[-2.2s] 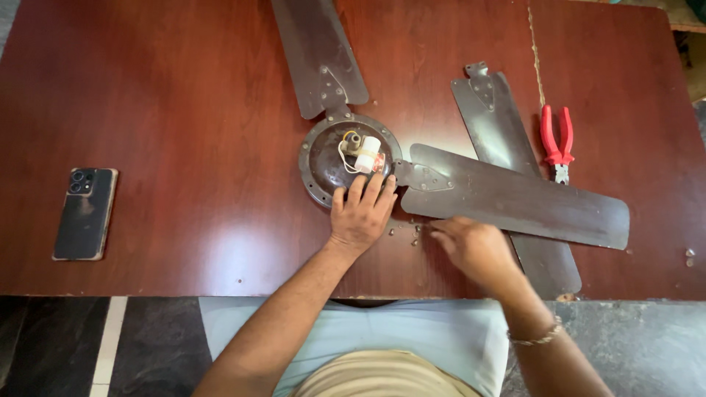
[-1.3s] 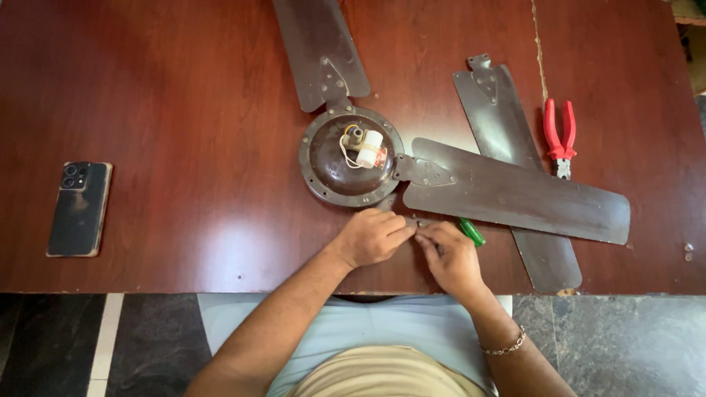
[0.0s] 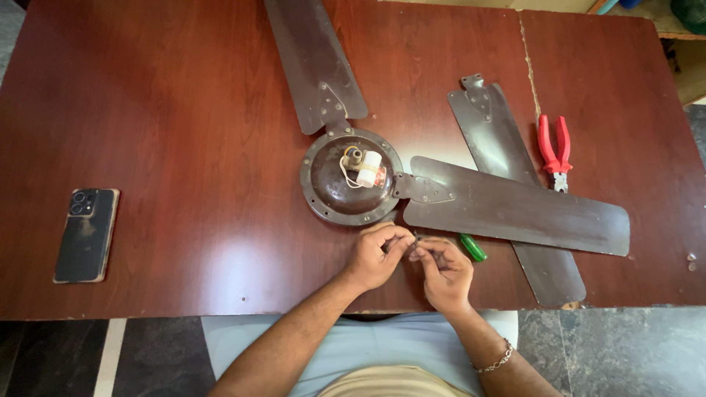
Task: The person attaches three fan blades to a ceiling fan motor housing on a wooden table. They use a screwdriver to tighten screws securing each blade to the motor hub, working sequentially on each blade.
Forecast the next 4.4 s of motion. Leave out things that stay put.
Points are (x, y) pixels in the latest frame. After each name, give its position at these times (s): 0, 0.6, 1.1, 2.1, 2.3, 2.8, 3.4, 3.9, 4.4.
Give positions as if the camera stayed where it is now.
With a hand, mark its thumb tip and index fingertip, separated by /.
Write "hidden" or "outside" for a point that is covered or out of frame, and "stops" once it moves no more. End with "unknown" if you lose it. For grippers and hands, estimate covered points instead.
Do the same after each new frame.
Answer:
small metal screw: (416, 240) (415, 235) (398, 195) stops
left hand: (410, 241)/(410, 238) (410, 243)/(415, 236) (396, 219)/(390, 204) (387, 220)/(391, 200) (387, 218)/(391, 202) stops
right hand: (421, 251)/(419, 246) (417, 244)/(417, 235) (403, 197)/(404, 190) (394, 192)/(401, 188) (395, 195)/(400, 191) (392, 196)/(404, 193) (396, 194)/(403, 190) (395, 197)/(404, 184) (396, 192)/(402, 190)

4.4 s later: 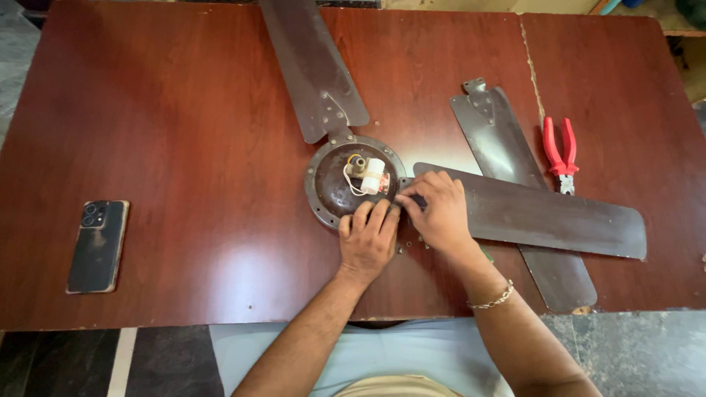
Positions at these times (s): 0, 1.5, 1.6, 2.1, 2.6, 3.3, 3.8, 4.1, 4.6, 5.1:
green-handled screwdriver with yellow shaft: hidden (482, 262) (511, 271) (457, 166) (438, 158) (426, 167) (424, 172) (417, 170) (411, 174) (411, 173)
brown metal fan blade: (527, 216) (510, 209) stops
right hand: (400, 198)/(405, 196) (503, 292)/(514, 274) (537, 286)/(547, 268) (475, 150)/(510, 125) (459, 154)/(478, 124) (445, 168)/(457, 138) (448, 173)/(460, 143) (443, 172)/(455, 144) (444, 176)/(455, 148) (430, 166)/(448, 152)

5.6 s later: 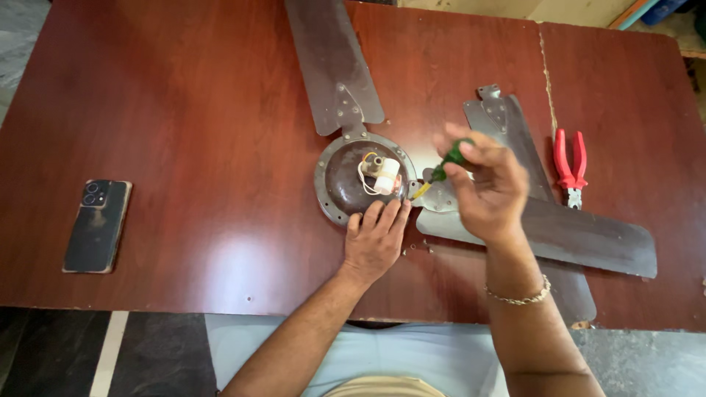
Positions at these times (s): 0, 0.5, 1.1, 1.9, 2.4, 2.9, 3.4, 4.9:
green-handled screwdriver with yellow shaft: (439, 174) (438, 180) (503, 222) (458, 292) stops
small metal screw: hidden hidden hidden (424, 240) (408, 246) (413, 243) (414, 248) (426, 210)
left hand: (399, 221)/(404, 201) (398, 222)/(404, 202) (399, 221)/(405, 200) (403, 247)/(402, 246) (407, 255)/(399, 252) (412, 249)/(415, 243) (410, 254)/(409, 249) (423, 260)/(413, 249)
right hand: (448, 166)/(466, 152) (442, 174)/(458, 158) (543, 210)/(564, 207) (451, 256)/(455, 251) (413, 247)/(414, 245) (416, 247)/(419, 244) (421, 251)/(422, 248) (431, 211)/(432, 203)

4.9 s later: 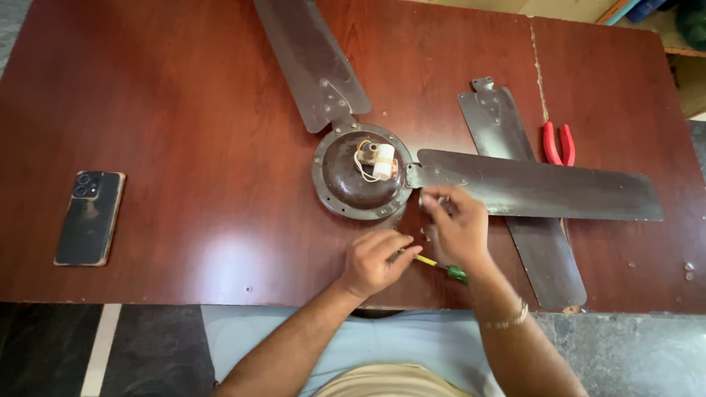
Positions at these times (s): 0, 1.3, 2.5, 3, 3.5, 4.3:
brown metal fan blade: (535, 189) (528, 196) (535, 205) (543, 201) stops
small metal screw: (421, 200) (408, 168) stops
left hand: (419, 249)/(410, 238) (402, 230)/(391, 194) (400, 230)/(393, 195) (393, 221)/(393, 196) stops
right hand: (426, 201)/(426, 192) (414, 169)/(415, 166) (410, 170)/(417, 166) (409, 169)/(415, 167) (412, 172)/(416, 167) (414, 172)/(415, 168)

